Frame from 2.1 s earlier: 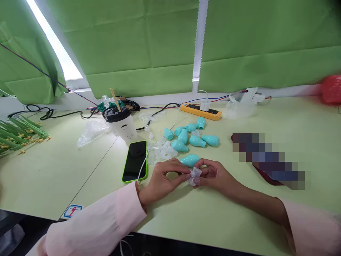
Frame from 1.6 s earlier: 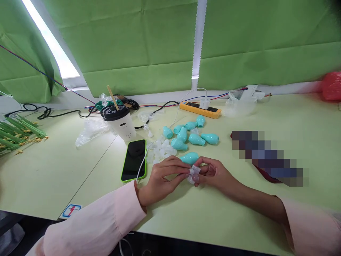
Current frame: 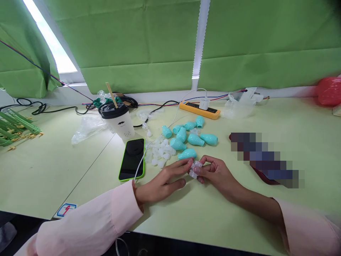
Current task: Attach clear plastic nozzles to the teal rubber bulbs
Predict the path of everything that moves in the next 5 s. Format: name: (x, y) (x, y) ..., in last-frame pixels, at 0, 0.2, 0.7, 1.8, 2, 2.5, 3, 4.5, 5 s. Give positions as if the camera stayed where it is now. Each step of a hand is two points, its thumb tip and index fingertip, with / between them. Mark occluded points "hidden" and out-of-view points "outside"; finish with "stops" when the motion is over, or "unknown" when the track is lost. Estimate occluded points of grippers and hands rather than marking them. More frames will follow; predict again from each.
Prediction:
teal rubber bulb: (188, 154) (188, 154) (188, 154) (188, 154) (188, 154) (188, 154) (197, 163) (200, 171) (204, 174)
clear plastic connector: (196, 169) (193, 166) (193, 169) (188, 177) (190, 175) (177, 164) (177, 161) (183, 169) (186, 171)
left hand: (187, 184)/(200, 163) (185, 174)/(193, 154) (182, 179)/(197, 163) (189, 175)/(190, 165) (189, 175)/(192, 164) (181, 166)/(177, 161) (181, 166)/(178, 159) (184, 174)/(185, 164) (189, 178)/(190, 163)
right hand: (194, 169)/(201, 170) (192, 169)/(199, 166) (192, 171)/(196, 168) (188, 178)/(181, 169) (190, 173)/(191, 164) (192, 163)/(188, 145) (203, 167)/(202, 155) (204, 183)/(200, 166) (199, 181)/(196, 168)

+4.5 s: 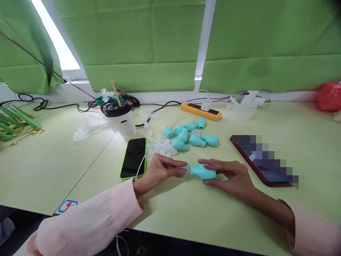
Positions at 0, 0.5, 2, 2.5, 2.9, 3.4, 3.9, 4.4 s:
teal rubber bulb: (204, 171) (207, 174) (207, 177) (210, 179) (210, 178) (213, 177) (214, 177) (214, 182)
clear plastic connector: (185, 169) (188, 171) (189, 178) (190, 179) (193, 177) (197, 174) (196, 173) (197, 177)
left hand: (186, 174)/(187, 164) (192, 178)/(192, 163) (190, 185)/(194, 175) (192, 189)/(195, 170) (170, 153)/(168, 152) (170, 158)/(168, 155) (190, 177)/(188, 168) (190, 182)/(188, 173)
right hand: (206, 184)/(202, 167) (201, 181)/(198, 168) (202, 183)/(198, 173) (198, 186)/(199, 176) (200, 182)/(201, 175) (202, 180)/(200, 171) (200, 179)/(198, 172) (200, 184)/(196, 174)

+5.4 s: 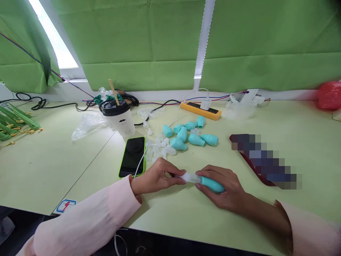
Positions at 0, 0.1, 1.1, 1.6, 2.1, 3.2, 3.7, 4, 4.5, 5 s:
teal rubber bulb: (212, 185) (212, 184) (212, 183) (210, 183) (212, 153) (218, 132) stops
clear plastic connector: (195, 178) (195, 179) (196, 181) (196, 173) (217, 143) (224, 120) stops
translucent white nozzle tip: (185, 177) (185, 178) (188, 181) (186, 169) (221, 134) (228, 110) (226, 113) stops
left hand: (185, 183)/(189, 176) (185, 183)/(189, 176) (186, 186)/(192, 180) (187, 173)/(192, 164) (186, 169)/(189, 160) (174, 161)/(179, 155) (167, 154)/(169, 149) (166, 157)/(168, 156) (162, 151)/(165, 148) (168, 155)/(172, 150)
right hand: (199, 185)/(196, 176) (198, 185)/(195, 176) (196, 186)/(193, 180) (198, 174)/(193, 175) (216, 148)/(217, 142) (222, 128)/(231, 112) (191, 164)/(185, 150) (183, 172)/(176, 163) (179, 168)/(176, 169) (191, 172)/(186, 170)

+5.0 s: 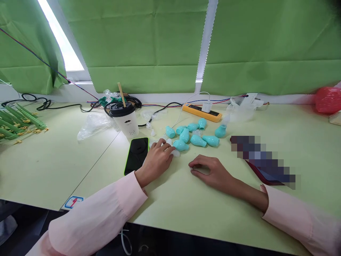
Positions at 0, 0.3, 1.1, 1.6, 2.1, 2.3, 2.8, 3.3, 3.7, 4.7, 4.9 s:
teal rubber bulb: (181, 145) (185, 154) (186, 156) (186, 156) (186, 156) (186, 156) (186, 156) (186, 156) (188, 157) (186, 165) (186, 166)
clear plastic connector: hidden (188, 166) (192, 173) (192, 174) (199, 177) (198, 177) (199, 176) (200, 177) (202, 163) (205, 164) (204, 168)
tiny clear valve piece: (191, 169) (200, 166) (195, 170) (195, 170) hidden hidden hidden hidden hidden hidden hidden
left hand: (172, 154)/(176, 149) (186, 169)/(187, 165) (192, 178)/(196, 172) (192, 178)/(196, 175) (194, 184)/(200, 180) (193, 185)/(200, 181) (193, 180)/(200, 176) (192, 181)/(200, 178) (188, 173)/(192, 150) (183, 176)/(191, 159) (186, 175)/(193, 161)
right hand: (194, 170)/(189, 168) (201, 170)/(199, 167) (199, 175)/(194, 173) (199, 177)/(196, 177) (198, 187)/(193, 178) (198, 186)/(192, 178) (200, 186)/(192, 173) (195, 180)/(192, 176) (200, 169)/(199, 166) (207, 168)/(203, 161) (205, 174)/(199, 165)

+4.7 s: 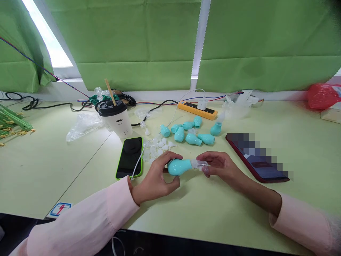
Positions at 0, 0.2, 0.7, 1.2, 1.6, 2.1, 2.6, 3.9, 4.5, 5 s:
teal rubber bulb: (179, 167) (178, 168) (177, 171) (177, 176) (176, 176) (178, 178) (177, 172) (197, 176) (209, 180) (206, 183)
clear plastic connector: (199, 164) (198, 169) (197, 171) (195, 177) (195, 178) (195, 179) (195, 170) (197, 167) (196, 174) (194, 176)
left hand: (177, 178)/(184, 160) (179, 177)/(186, 162) (188, 183)/(188, 167) (187, 184)/(188, 173) (189, 185)/(188, 172) (189, 187)/(189, 174) (186, 179)/(189, 167) (164, 163)/(159, 165) (183, 171)/(187, 164) (185, 175)/(187, 170)
right hand: (201, 169)/(197, 161) (199, 175)/(193, 166) (199, 180)/(192, 169) (198, 186)/(191, 177) (196, 187)/(189, 176) (195, 183)/(188, 180) (196, 173)/(189, 166) (195, 177)/(192, 167) (194, 183)/(189, 168) (193, 183)/(190, 171)

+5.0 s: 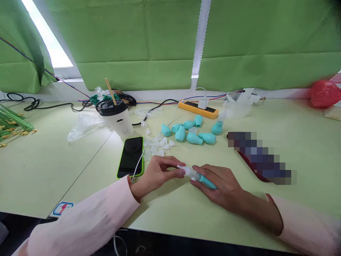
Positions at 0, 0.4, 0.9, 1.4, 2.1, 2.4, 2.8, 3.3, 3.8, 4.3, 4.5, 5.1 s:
teal rubber bulb: (208, 183) (208, 185) (208, 187) (209, 182) (223, 135) stops
clear plastic connector: (196, 176) (196, 178) (195, 181) (195, 176) (228, 126) stops
translucent white nozzle tip: (186, 171) (186, 172) (185, 177) (186, 173) (230, 119) stops
left hand: (186, 174)/(189, 170) (187, 177)/(187, 171) (188, 184)/(188, 180) (186, 179)/(188, 173) (182, 170)/(188, 167) (172, 160)/(178, 157) (163, 154)/(163, 144) (157, 155)/(162, 151) (161, 151)/(162, 147) (183, 168)/(182, 166) (167, 155)/(172, 151) (180, 164)/(178, 165)
right hand: (194, 183)/(191, 170) (193, 183)/(192, 172) (194, 188)/(190, 175) (193, 184)/(189, 173) (226, 129)/(229, 126) (226, 129)/(229, 123) (207, 153)/(205, 146) (198, 167)/(194, 165) (198, 168)/(194, 163) (188, 181)/(183, 170) (188, 181)/(193, 174) (189, 180)/(189, 170)

